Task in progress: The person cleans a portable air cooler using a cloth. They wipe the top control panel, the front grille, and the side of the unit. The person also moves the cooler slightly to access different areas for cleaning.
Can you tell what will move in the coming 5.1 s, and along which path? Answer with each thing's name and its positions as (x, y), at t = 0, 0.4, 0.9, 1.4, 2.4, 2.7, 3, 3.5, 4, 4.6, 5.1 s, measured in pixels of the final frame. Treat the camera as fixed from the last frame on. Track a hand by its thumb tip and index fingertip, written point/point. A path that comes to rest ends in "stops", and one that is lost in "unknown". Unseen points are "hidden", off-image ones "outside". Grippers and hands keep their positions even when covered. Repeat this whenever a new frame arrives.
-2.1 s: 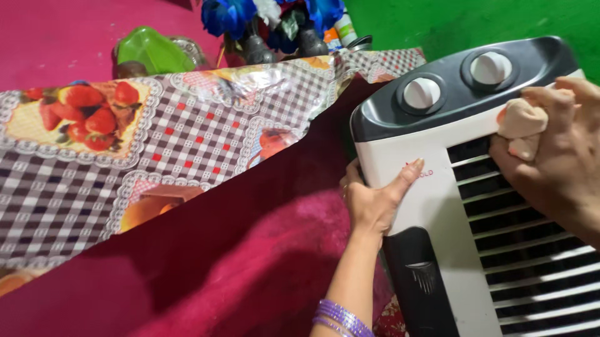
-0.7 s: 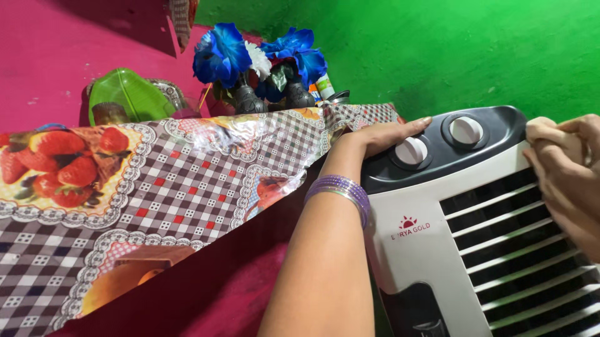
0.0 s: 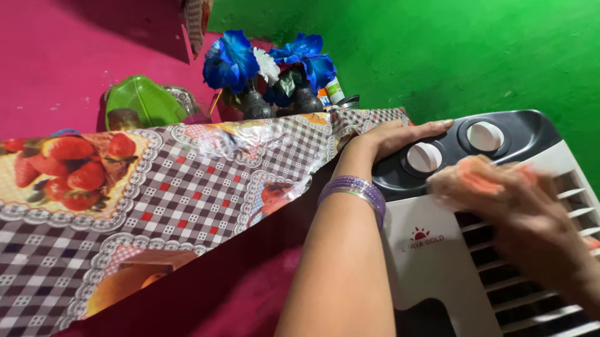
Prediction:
beige and orange cloth: (478, 178) (569, 138) (456, 184) (560, 148) (562, 136) (484, 164) (484, 167) (537, 178) (435, 226) (539, 185) (462, 201)
left hand: (446, 126)/(439, 140) (447, 124)/(434, 139) (442, 125)/(431, 137) (441, 124)/(427, 142) (443, 137)/(410, 119) (440, 130)/(414, 117) (428, 130)/(411, 115) (423, 134)/(409, 117) (423, 140)/(409, 123) stops
right hand: (497, 218)/(464, 189) (553, 180)/(550, 154) (462, 227)/(434, 189) (515, 166)/(516, 146) (544, 161)/(550, 137) (457, 189)/(470, 161) (468, 193)/(471, 171) (535, 177)/(552, 157) (440, 252)/(432, 224) (530, 191)/(533, 180) (468, 237)/(456, 218)

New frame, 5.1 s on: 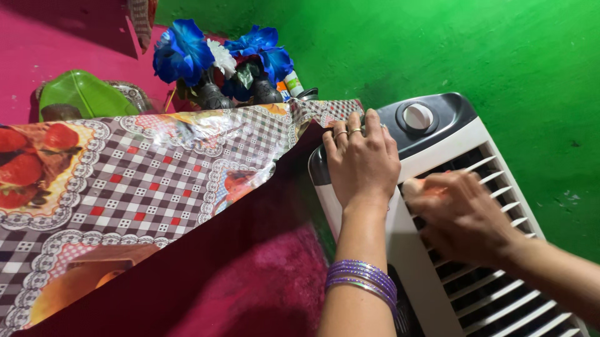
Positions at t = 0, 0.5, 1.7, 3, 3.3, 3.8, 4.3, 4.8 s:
beige and orange cloth: (424, 187) (521, 161) (480, 195) (505, 266) (526, 227) (537, 285) (541, 311) (538, 278)
left hand: (384, 129)/(369, 112) (387, 131)/(372, 114) (400, 143)/(377, 115) (401, 126)/(383, 96) (451, 185)/(433, 144) (491, 237)/(484, 198) (511, 284)/(493, 243) (514, 270)/(476, 242)
right hand: (431, 223)/(420, 204) (506, 153)/(547, 135) (447, 174)/(466, 140) (515, 314)/(500, 293) (529, 270)/(520, 233) (535, 286)/(538, 248) (538, 321)/(531, 284) (518, 328)/(514, 278)

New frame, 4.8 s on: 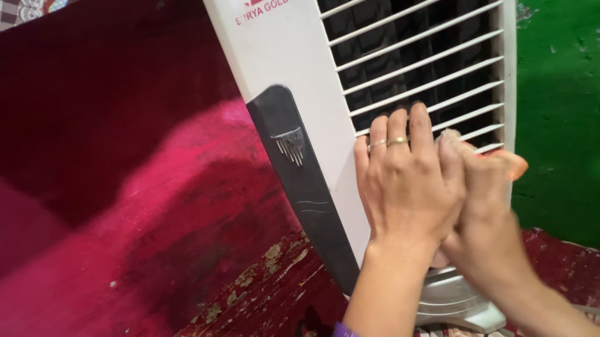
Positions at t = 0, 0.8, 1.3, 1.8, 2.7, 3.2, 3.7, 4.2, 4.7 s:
beige and orange cloth: (483, 157) (493, 166) (489, 178) (458, 180) (370, 199) (467, 155) (455, 179) (474, 167) (474, 184)
left hand: (448, 142)/(417, 107) (471, 155)/(425, 116) (495, 152)/(428, 111) (511, 167)/(425, 105) (496, 153)/(427, 108) (497, 162)/(421, 109) (507, 167)/(421, 114) (504, 162)/(425, 108) (504, 169)/(433, 114)
right hand: (435, 207)/(454, 156) (486, 191)/(500, 152) (474, 212)/(490, 155) (395, 249)/(402, 202) (401, 260)/(399, 216) (448, 212)/(468, 171) (403, 255)/(403, 221) (424, 228)/(435, 187) (431, 230)/(436, 202)

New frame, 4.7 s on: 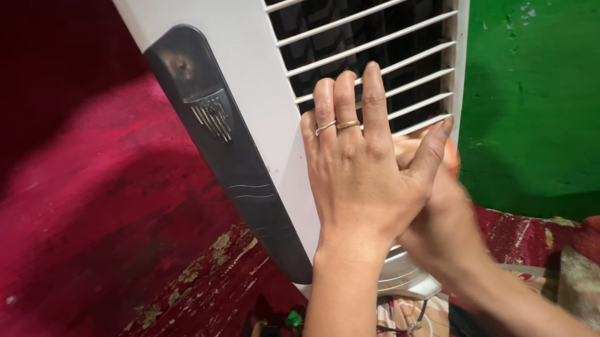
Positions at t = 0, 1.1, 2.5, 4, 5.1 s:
beige and orange cloth: (417, 150) (440, 140) (311, 199) (459, 142) (469, 137)
left hand: (447, 127)/(368, 66) (444, 124)/(378, 66) (442, 111)/(372, 64) (437, 113)/(373, 64) (427, 116)/(368, 64)
right hand: (374, 206)/(378, 173) (429, 174)/(440, 153) (334, 269)/(324, 203) (458, 179)/(460, 164) (469, 169)/(473, 158)

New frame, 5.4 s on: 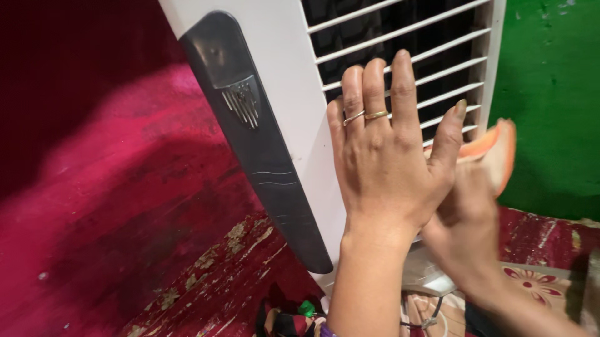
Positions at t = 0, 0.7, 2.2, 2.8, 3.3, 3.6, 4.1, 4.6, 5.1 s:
beige and orange cloth: (486, 154) (508, 143) (469, 156) (460, 192) (459, 183) (448, 223) (465, 172) (455, 240) (481, 160)
left hand: (460, 109)/(399, 55) (446, 160)/(415, 90) (406, 229)/(393, 173) (417, 250)/(389, 182) (400, 247)/(388, 181) (401, 249)/(389, 182) (401, 249)/(388, 181) (401, 252)/(394, 177) (406, 252)/(394, 177)
right hand: (419, 199)/(431, 177) (491, 172)/(505, 159) (458, 175)/(481, 129) (457, 187)/(456, 176) (458, 190)/(463, 174) (455, 239)/(461, 221) (460, 181)/(468, 164) (461, 250)/(466, 241) (479, 162)/(497, 112)

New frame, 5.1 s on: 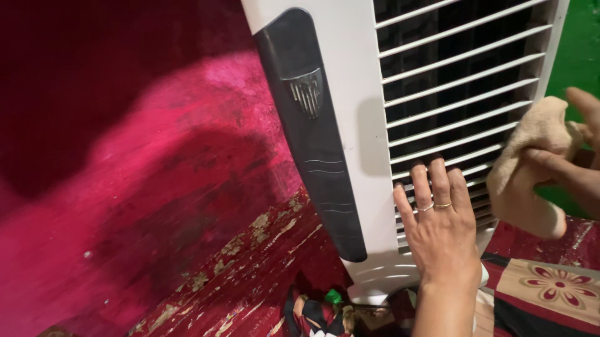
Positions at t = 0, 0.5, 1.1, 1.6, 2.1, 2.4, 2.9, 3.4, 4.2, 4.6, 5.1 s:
beige and orange cloth: (532, 159) (491, 252) (513, 164) (496, 208) (496, 233) (509, 174) (500, 236) (505, 219) (495, 255) (499, 258) (514, 189)
left hand: (457, 241)/(451, 168) (449, 228)/(448, 170) (445, 230)/(447, 175) (449, 227)/(450, 174) (451, 234)/(450, 179) (449, 223)/(444, 181) (452, 226)/(446, 180) (460, 239)/(449, 189) (461, 230)/(446, 189) (467, 232)/(450, 187) (460, 225)/(452, 179)
right hand: (530, 161)/(551, 114) (498, 250)/(499, 237) (510, 172)/(548, 112) (496, 217)/(498, 206) (498, 229)/(493, 215) (514, 159)/(529, 124) (500, 234)/(488, 219) (510, 217)/(507, 187) (491, 248)/(485, 237) (495, 251)/(492, 232) (514, 174)/(527, 160)

